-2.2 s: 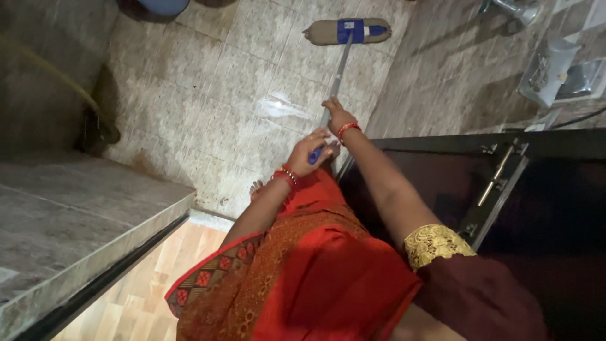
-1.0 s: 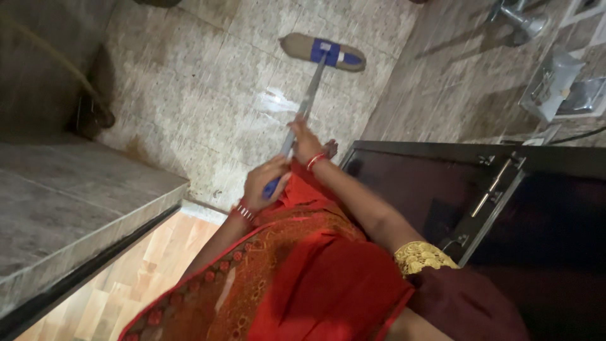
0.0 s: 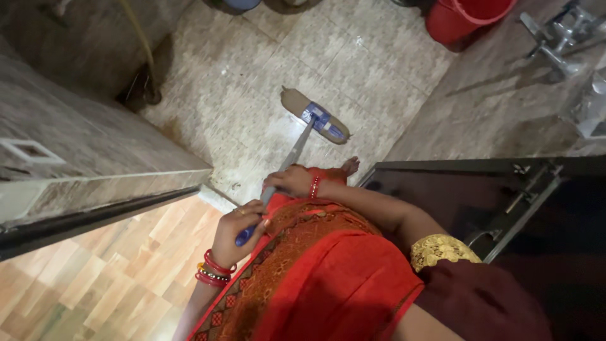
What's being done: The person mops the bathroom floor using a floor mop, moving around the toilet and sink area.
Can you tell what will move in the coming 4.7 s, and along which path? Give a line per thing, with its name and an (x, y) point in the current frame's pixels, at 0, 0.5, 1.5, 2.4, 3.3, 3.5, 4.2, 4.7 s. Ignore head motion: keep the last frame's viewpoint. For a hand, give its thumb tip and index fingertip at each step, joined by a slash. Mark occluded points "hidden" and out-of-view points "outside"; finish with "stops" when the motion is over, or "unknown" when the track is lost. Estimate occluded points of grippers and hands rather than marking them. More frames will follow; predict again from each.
flat floor mop with grey pole and blue-and-brown head: (312, 121) (321, 71) (290, 117) (290, 39) (272, 110) (275, 80) (284, 76) (284, 126)
left hand: (265, 223)/(262, 220) (304, 167)/(299, 166) (272, 210)/(271, 208) (328, 142)/(326, 141) (282, 214)/(277, 218) (294, 177)/(288, 180) (306, 187)/(301, 185) (265, 220)/(263, 226)
right hand: (278, 191)/(268, 183) (300, 146)/(294, 136) (277, 185)/(266, 178) (309, 130)/(302, 109) (275, 187)/(270, 186) (287, 154)/(275, 150) (291, 160)/(284, 144) (272, 194)/(263, 190)

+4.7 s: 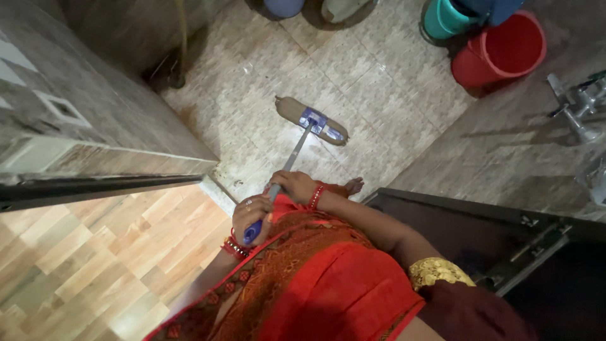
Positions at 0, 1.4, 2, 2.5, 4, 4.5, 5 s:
flat floor mop with grey pole and blue-and-brown head: (311, 126) (333, 126) (373, 52) (366, 84) (394, 86) (354, 130) (403, 75)
left hand: (274, 212)/(270, 217) (286, 220)/(283, 215) (357, 168)/(355, 164) (320, 190)/(317, 182) (334, 188)/(339, 179) (292, 237)/(292, 228) (366, 164)/(370, 155)
right hand: (280, 189)/(273, 183) (292, 186)/(284, 180) (345, 151)/(343, 128) (322, 163)/(320, 143) (342, 161)/(342, 141) (303, 192)/(297, 186) (363, 146)/(365, 128)

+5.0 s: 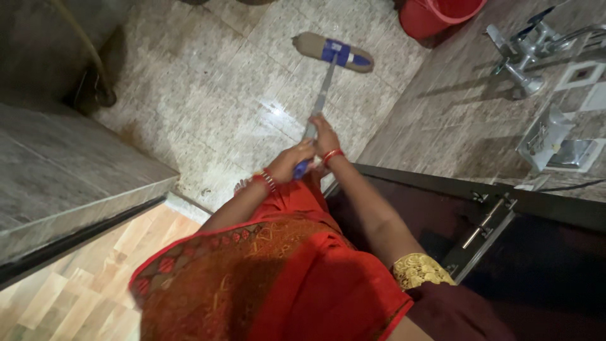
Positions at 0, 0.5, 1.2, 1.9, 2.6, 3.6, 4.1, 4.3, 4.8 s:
flat floor mop with grey pole and blue-and-brown head: (334, 59) (327, 85) (218, 159) (203, 37) (231, 178) (220, 75) (220, 177) (216, 186) (170, 93)
left hand: (314, 166)/(316, 154) (286, 189)/(283, 179) (233, 289)/(227, 286) (270, 158)/(272, 151) (225, 303)/(217, 289) (251, 208)/(247, 202) (239, 331)/(234, 323) (244, 336)/(241, 334) (225, 213)/(223, 207)
right hand: (312, 139)/(310, 120) (290, 159)/(288, 138) (229, 230)/(215, 230) (243, 119)/(239, 118) (216, 244)/(213, 234) (232, 166)/(226, 157) (231, 256)/(225, 253) (233, 272)/(228, 269) (205, 179)/(195, 174)

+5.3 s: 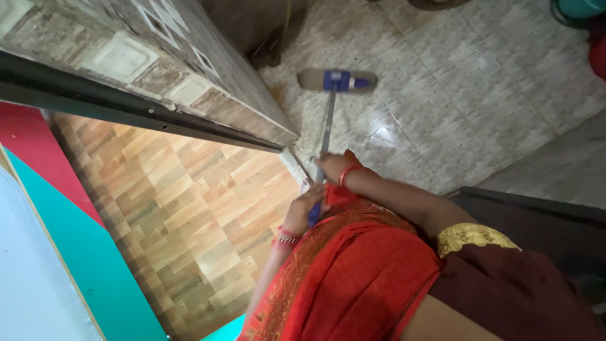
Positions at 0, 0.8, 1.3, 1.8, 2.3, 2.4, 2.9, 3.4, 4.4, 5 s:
flat floor mop with grey pole and blue-and-brown head: (334, 86) (342, 39) (347, 55) (344, 111) (354, 34) (355, 30) (347, 87) (347, 97) (346, 86) (348, 76)
left hand: (326, 206)/(325, 192) (342, 146)/(339, 143) (340, 174)/(337, 166) (316, 223)/(316, 217) (347, 155)/(345, 148) (352, 147)/(352, 141) (330, 201)/(328, 190) (324, 208)/(322, 205) (329, 198)/(326, 191) (333, 188)/(332, 182)
right hand: (323, 170)/(319, 164) (336, 122)/(330, 117) (335, 140)/(329, 135) (323, 193)/(318, 185) (343, 124)/(336, 117) (351, 121)/(341, 112) (333, 170)/(328, 163) (331, 179)/(325, 173) (331, 165)/(326, 157) (338, 162)/(332, 154)

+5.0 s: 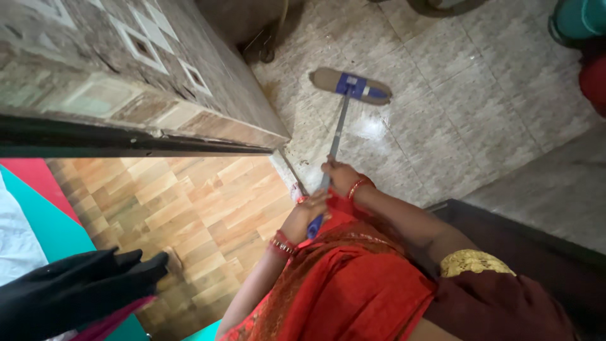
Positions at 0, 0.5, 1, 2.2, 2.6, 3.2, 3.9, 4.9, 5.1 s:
flat floor mop with grey pole and blue-and-brown head: (348, 92) (357, 51) (350, 137) (372, 100) (367, 116) (385, 53) (364, 146) (367, 89) (355, 134)
left hand: (328, 217)/(327, 209) (356, 187)/(360, 178) (328, 244)/(330, 235) (359, 216)/(364, 206) (360, 231)/(365, 220) (371, 174)/(374, 166) (353, 247)/(353, 239) (382, 200)/(379, 187) (370, 232)/(367, 217)
right hand: (332, 179)/(326, 169) (352, 156)/(343, 139) (333, 202)/(328, 194) (351, 184)/(354, 168) (349, 189)/(351, 186) (363, 146)/(363, 134) (345, 207)/(345, 200) (360, 165)/(362, 154) (345, 194)/(349, 179)

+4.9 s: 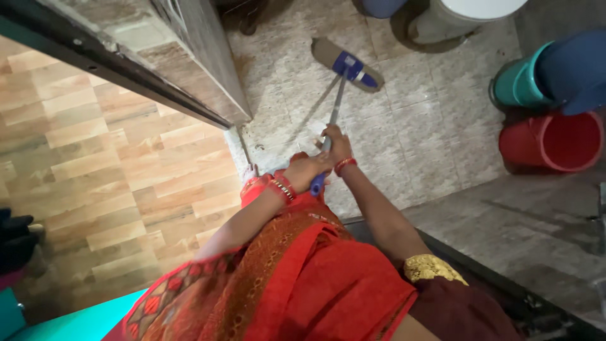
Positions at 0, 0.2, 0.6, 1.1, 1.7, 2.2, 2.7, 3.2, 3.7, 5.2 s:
flat floor mop with grey pole and blue-and-brown head: (346, 72) (325, 106) (326, 110) (350, 61) (317, 132) (336, 80) (337, 67) (315, 131) (344, 62) (359, 49)
left hand: (329, 181)/(330, 169) (313, 201)/(314, 187) (336, 203)/(320, 201) (360, 146)/(353, 143) (330, 227)/(325, 219) (351, 182)/(344, 178) (346, 174)/(339, 169) (342, 226)/(332, 219) (358, 160)/(351, 156) (350, 138)/(344, 133)
right hand: (317, 145)/(322, 137) (296, 166)/(305, 152) (307, 160)/(316, 171) (336, 109)/(338, 105) (301, 180)/(311, 184) (321, 139)/(328, 142) (319, 128)/(326, 130) (307, 177)/(315, 182) (330, 120)/(335, 119) (327, 104)/(334, 103)

